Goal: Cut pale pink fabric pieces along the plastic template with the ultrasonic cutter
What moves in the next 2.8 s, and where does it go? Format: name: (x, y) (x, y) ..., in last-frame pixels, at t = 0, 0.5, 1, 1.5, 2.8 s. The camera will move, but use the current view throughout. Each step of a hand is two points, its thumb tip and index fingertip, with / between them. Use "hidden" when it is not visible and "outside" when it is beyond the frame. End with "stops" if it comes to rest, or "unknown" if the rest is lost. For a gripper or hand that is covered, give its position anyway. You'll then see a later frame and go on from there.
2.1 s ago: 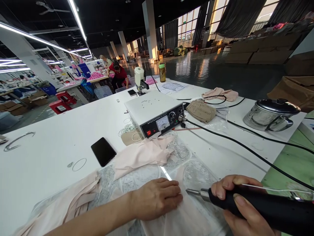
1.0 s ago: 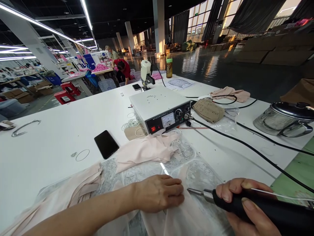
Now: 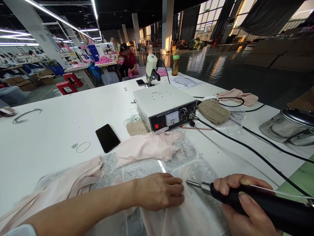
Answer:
black ultrasonic cutter with metal tip: (255, 202) (261, 208) (257, 211) (253, 206) (263, 216)
right hand: (241, 190)/(245, 185) (246, 195)/(252, 191) (247, 199)/(253, 198) (241, 193)/(245, 194) (243, 199)/(249, 202)

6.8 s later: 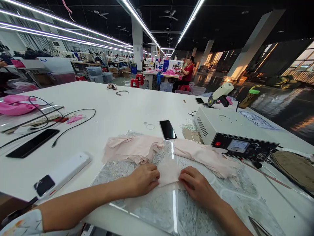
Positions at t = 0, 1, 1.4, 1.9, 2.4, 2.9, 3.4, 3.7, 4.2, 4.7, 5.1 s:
pale pink fabric piece: (168, 173) (169, 172) (169, 173) (169, 173) (176, 174) (176, 174) (175, 173) (171, 174) (165, 178) (158, 176) (136, 148)
left hand: (156, 183)/(156, 182) (157, 178)/(155, 186) (156, 182)/(155, 189) (161, 186)/(165, 180) (174, 176)/(173, 179) (175, 175)/(176, 178) (170, 186)/(173, 182) (166, 198)/(166, 191) (155, 193)/(153, 196) (134, 162)/(142, 163) (123, 137)/(126, 139)
right hand: (185, 178)/(179, 180) (189, 180)/(183, 183) (190, 181)/(184, 182) (186, 181)/(183, 183) (188, 177)/(183, 179) (181, 177)/(182, 176) (191, 180)/(186, 181) (192, 184)/(186, 183) (189, 189)/(184, 187) (183, 165)/(182, 168) (157, 137)/(159, 134)

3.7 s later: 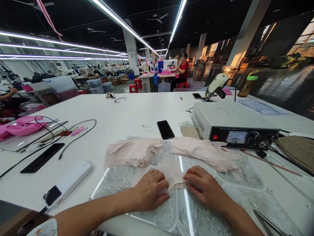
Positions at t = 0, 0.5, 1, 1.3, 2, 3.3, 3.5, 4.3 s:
pale pink fabric piece: (171, 174) (166, 178) (158, 177) (137, 152) (128, 149) stops
pale pink fabric piece: (205, 152) (205, 152) (205, 152) (205, 152) (200, 148) (196, 187) (205, 188) (203, 186)
left hand: (166, 198)/(165, 191) (155, 195)/(153, 198) (131, 166)/(138, 166) (120, 143)/(124, 144) (190, 152)/(190, 147) (181, 200)/(184, 203) (197, 203)/(206, 200) (218, 205)/(224, 204)
right hand: (190, 182)/(184, 182) (187, 187)/(182, 185) (175, 164)/(176, 167) (153, 139)/(155, 135) (208, 158)/(211, 152) (234, 213)/(221, 198) (246, 224)/(236, 207) (251, 223)/(250, 217)

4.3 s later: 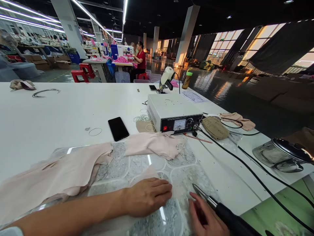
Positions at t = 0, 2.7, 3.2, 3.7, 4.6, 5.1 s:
black ultrasonic cutter with metal tip: (233, 222) hidden (237, 205) (238, 204) (241, 206) (240, 206)

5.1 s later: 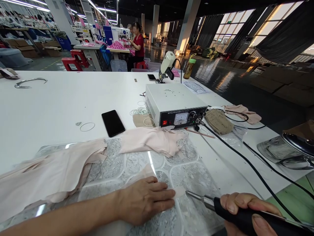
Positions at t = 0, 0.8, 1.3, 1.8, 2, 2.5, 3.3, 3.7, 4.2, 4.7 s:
black ultrasonic cutter with metal tip: (253, 219) (233, 215) (236, 215) (235, 225) (234, 226) (251, 231) (268, 223) (257, 213) (237, 221) (230, 220)
pale pink fabric piece: (148, 189) (140, 193) (140, 194) (140, 195) (140, 195) (125, 216) (136, 199) (140, 197) (138, 200) (137, 201)
left hand: (165, 209)/(174, 204) (163, 208)/(170, 202) (163, 208)/(170, 201) (162, 209)/(169, 202) (163, 209)/(170, 202) (162, 201)/(167, 196) (162, 199)/(169, 202) (161, 198)/(163, 200) (164, 198)/(163, 202) (161, 198)/(163, 204)
right hand: (256, 212)/(254, 211) (235, 207)/(233, 204) (236, 206)/(233, 201) (238, 217)/(234, 211) (232, 216)/(233, 214) (242, 216)/(244, 212) (246, 202)/(243, 198) (244, 201)/(242, 196) (240, 214)/(239, 210) (229, 210)/(230, 210)

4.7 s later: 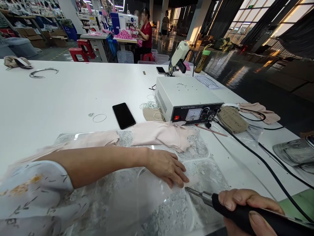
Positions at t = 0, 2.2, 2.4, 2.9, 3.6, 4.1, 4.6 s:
black ultrasonic cutter with metal tip: (253, 216) hidden outside (285, 228) (266, 206) (260, 203) (256, 203)
pale pink fabric piece: (150, 190) (175, 199) (179, 199) (183, 204) (175, 205) (175, 203) (176, 201)
left hand: (173, 189)/(175, 195) (169, 219)/(174, 210) (169, 217)/(176, 201) (169, 221)/(177, 207) (168, 203)/(167, 202) (167, 197)/(168, 196) (170, 198)/(168, 195)

